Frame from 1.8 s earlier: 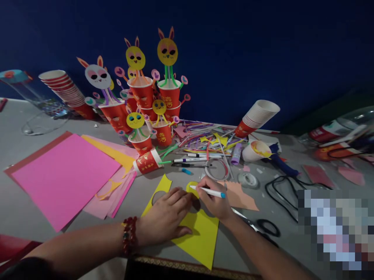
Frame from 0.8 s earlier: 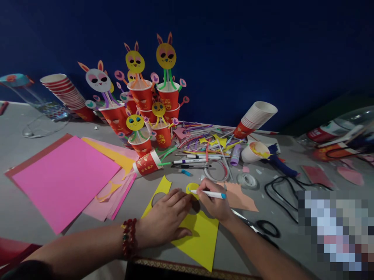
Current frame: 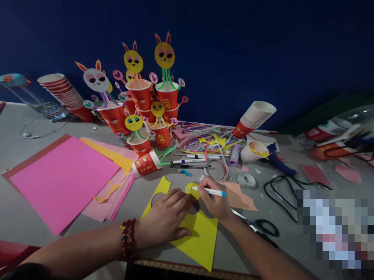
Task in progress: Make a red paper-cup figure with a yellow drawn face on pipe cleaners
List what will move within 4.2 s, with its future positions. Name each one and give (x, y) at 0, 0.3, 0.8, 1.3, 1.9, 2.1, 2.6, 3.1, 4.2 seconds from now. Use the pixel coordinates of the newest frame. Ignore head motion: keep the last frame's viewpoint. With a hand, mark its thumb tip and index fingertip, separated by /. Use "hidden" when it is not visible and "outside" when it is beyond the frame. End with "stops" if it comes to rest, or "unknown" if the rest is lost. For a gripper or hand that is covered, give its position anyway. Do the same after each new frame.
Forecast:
white marker with blue end: (209, 191) (209, 191) (208, 192) (213, 190) (217, 191) stops
right hand: (200, 185)/(202, 193) (199, 185)/(202, 192) (198, 186)/(200, 193) (203, 185)/(204, 192) (207, 186)/(209, 195) (207, 186)/(208, 195) (205, 186)/(207, 193) (205, 187)/(207, 195) (208, 187)/(210, 195)

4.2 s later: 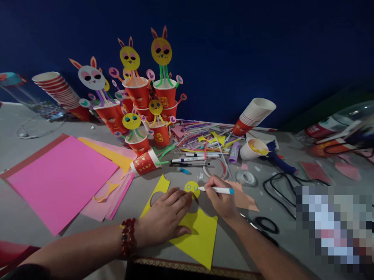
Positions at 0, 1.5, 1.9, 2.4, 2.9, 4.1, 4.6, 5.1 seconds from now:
white marker with blue end: (216, 190) (214, 190) (215, 190) (215, 191) (215, 191) (214, 190) (215, 192) (207, 190)
right hand: (208, 185)/(209, 193) (205, 185)/(207, 193) (206, 185)/(207, 193) (206, 185)/(208, 193) (207, 185)/(209, 194) (205, 185)/(207, 193) (201, 185)/(203, 188) (196, 184)/(199, 191)

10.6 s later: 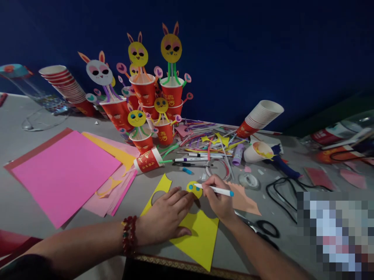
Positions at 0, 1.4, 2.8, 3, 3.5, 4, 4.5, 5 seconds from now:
white marker with blue end: (214, 190) (233, 186) (248, 219) (249, 224) (244, 227) (241, 238) (229, 227) (189, 175)
blue marker cap: (187, 170) (187, 170) (195, 179) (204, 200) (199, 205) (208, 234) (200, 234) (173, 184)
left hand: (192, 237)/(196, 200) (193, 238)/(196, 201) (196, 184)/(198, 182) (206, 206)/(209, 203) (197, 212)/(203, 208) (212, 243)/(216, 242) (213, 255)/(201, 255) (175, 189)/(170, 193)
right hand: (204, 183)/(206, 190) (227, 179)/(223, 176) (248, 223)/(238, 221) (249, 228)/(239, 228) (240, 232)/(233, 231) (231, 243)/(227, 246) (220, 249)/(221, 250) (201, 164)/(199, 163)

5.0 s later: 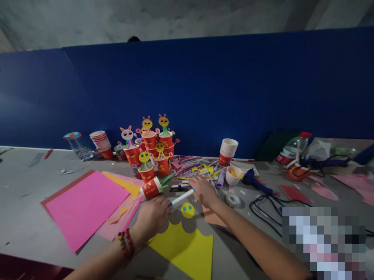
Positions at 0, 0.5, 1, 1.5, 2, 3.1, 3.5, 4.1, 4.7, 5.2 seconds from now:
white marker with blue end: (182, 197) (185, 204) (186, 190) stops
blue marker cap: (170, 205) (172, 209) (175, 203) (177, 197) stops
black gel pen: (182, 189) (182, 189) (206, 186) (217, 214) (237, 208) (203, 204) stops
clear and black pen cap: (174, 190) (174, 190) (188, 184) (190, 213) (173, 210) (174, 200) stops
left hand: (170, 206)/(167, 212) (173, 211)/(169, 215) (176, 197)/(179, 186) (190, 214)/(187, 214) (170, 215)/(167, 219) (184, 238)/(187, 219) (184, 244)/(187, 218) stops
right hand: (191, 188)/(190, 187) (194, 191)/(194, 193) (213, 189)/(207, 186) (199, 205)/(202, 213) (233, 195)/(232, 201) (191, 202)/(192, 207) stops

